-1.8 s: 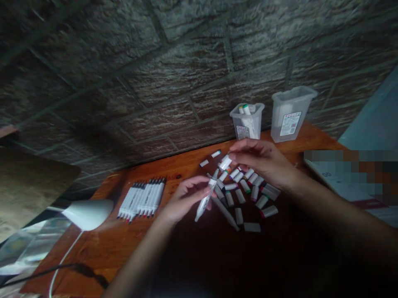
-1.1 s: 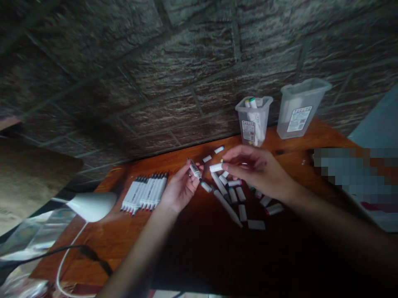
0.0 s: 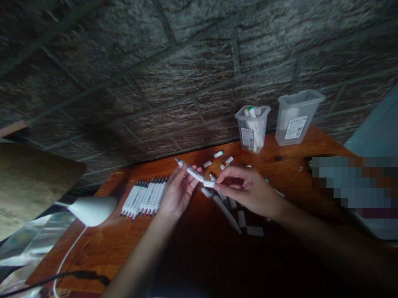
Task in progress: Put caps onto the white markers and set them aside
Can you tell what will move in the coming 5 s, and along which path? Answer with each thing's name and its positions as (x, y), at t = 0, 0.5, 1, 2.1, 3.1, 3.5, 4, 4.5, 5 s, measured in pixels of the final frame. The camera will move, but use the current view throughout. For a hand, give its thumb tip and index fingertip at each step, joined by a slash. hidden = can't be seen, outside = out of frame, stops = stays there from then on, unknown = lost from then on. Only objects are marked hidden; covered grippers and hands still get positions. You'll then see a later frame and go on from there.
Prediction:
white dual-tip marker: (191, 171) (188, 171) (187, 173) (190, 173) (191, 171) (192, 172) (195, 186) (182, 176) (185, 178)
white marker cap with green end: (210, 184) (209, 185) (206, 189) (209, 183) (212, 179) (212, 182) (210, 207) (208, 235) (208, 226)
left hand: (188, 166)/(188, 166) (184, 165)/(188, 166) (182, 164)/(189, 166) (184, 166)/(189, 166) (190, 166)/(190, 168) (192, 166)/(192, 169) (211, 180)/(212, 187) (185, 163)/(191, 170) (180, 167)/(186, 168)
right hand: (216, 189)/(217, 188) (215, 189)/(216, 189) (213, 194)/(213, 196) (216, 189)/(217, 193) (219, 184)/(218, 187) (217, 186)/(218, 190) (212, 197)/(214, 197) (207, 229)/(205, 210) (208, 227)/(212, 226)

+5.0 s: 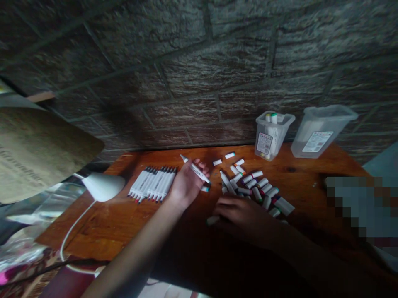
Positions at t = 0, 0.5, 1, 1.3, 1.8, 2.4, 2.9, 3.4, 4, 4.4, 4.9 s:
white dual-tip marker: (196, 170) (195, 166) (202, 164) (204, 166) (208, 169) (210, 171) (209, 171) (210, 170) (210, 172) (220, 182) (219, 182)
white marker cap with green end: (213, 220) (221, 186) (235, 175) (233, 175) (235, 173) (233, 177) (232, 183) stops
left hand: (192, 159)/(199, 160) (189, 153)/(198, 160) (197, 156)/(204, 160) (201, 155)/(205, 161) (207, 158)/(212, 164) (213, 164)/(218, 169) (212, 163)/(216, 167) (213, 163)/(217, 168) (215, 164)/(219, 170) (225, 191)/(227, 194) (225, 188)/(227, 196)
right hand: (214, 221)/(216, 221) (223, 192)/(219, 184) (231, 180)/(232, 173) (231, 180)/(231, 173) (233, 178)/(234, 173) (230, 182)/(227, 176) (227, 186)/(225, 180) (227, 186)/(225, 180) (226, 188)/(223, 184) (222, 198)/(223, 198) (220, 199)/(224, 199)

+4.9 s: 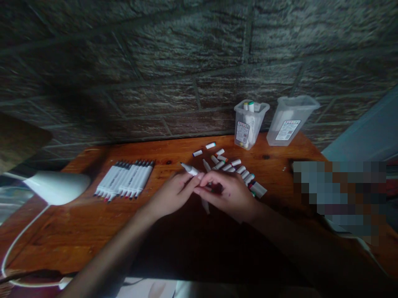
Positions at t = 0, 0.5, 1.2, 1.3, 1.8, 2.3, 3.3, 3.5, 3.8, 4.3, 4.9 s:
white dual-tip marker: (197, 175) (186, 163) (184, 163) (184, 163) (184, 164) (190, 165) (185, 164) (187, 164) (190, 165) stops
white marker cap with green end: (210, 176) (210, 175) (209, 171) (209, 170) (210, 181) (211, 180) (208, 186) (208, 190) (210, 193) (209, 191) (209, 189)
left hand: (203, 180)/(205, 188) (192, 161)/(196, 180) (185, 156)/(193, 177) (183, 155)/(192, 177) (188, 156)/(196, 169) (192, 158)/(199, 171) (188, 155)/(195, 168) (189, 156)/(196, 169) (191, 157)/(197, 169) (196, 161)/(199, 178) (202, 171)/(202, 185)
right hand: (197, 192)/(201, 191) (201, 179)/(206, 177) (208, 168)/(205, 169) (208, 169)/(205, 169) (203, 177)/(200, 179) (205, 176)/(201, 178) (199, 182)/(196, 180) (199, 184)/(194, 184) (198, 186)/(192, 186) (198, 185)/(194, 185) (200, 183)/(197, 185)

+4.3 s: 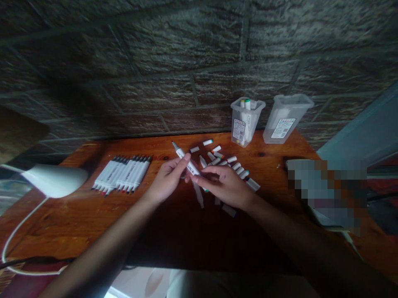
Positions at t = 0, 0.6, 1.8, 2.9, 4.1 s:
left hand: (191, 157)/(194, 174) (197, 167)/(197, 180) (194, 158)/(191, 168) (194, 158)/(194, 172) (186, 155)/(191, 163)
right hand: (193, 180)/(189, 180) (195, 178)/(192, 180) (198, 173)/(196, 173) (201, 167)/(201, 168) (200, 171)/(199, 167)

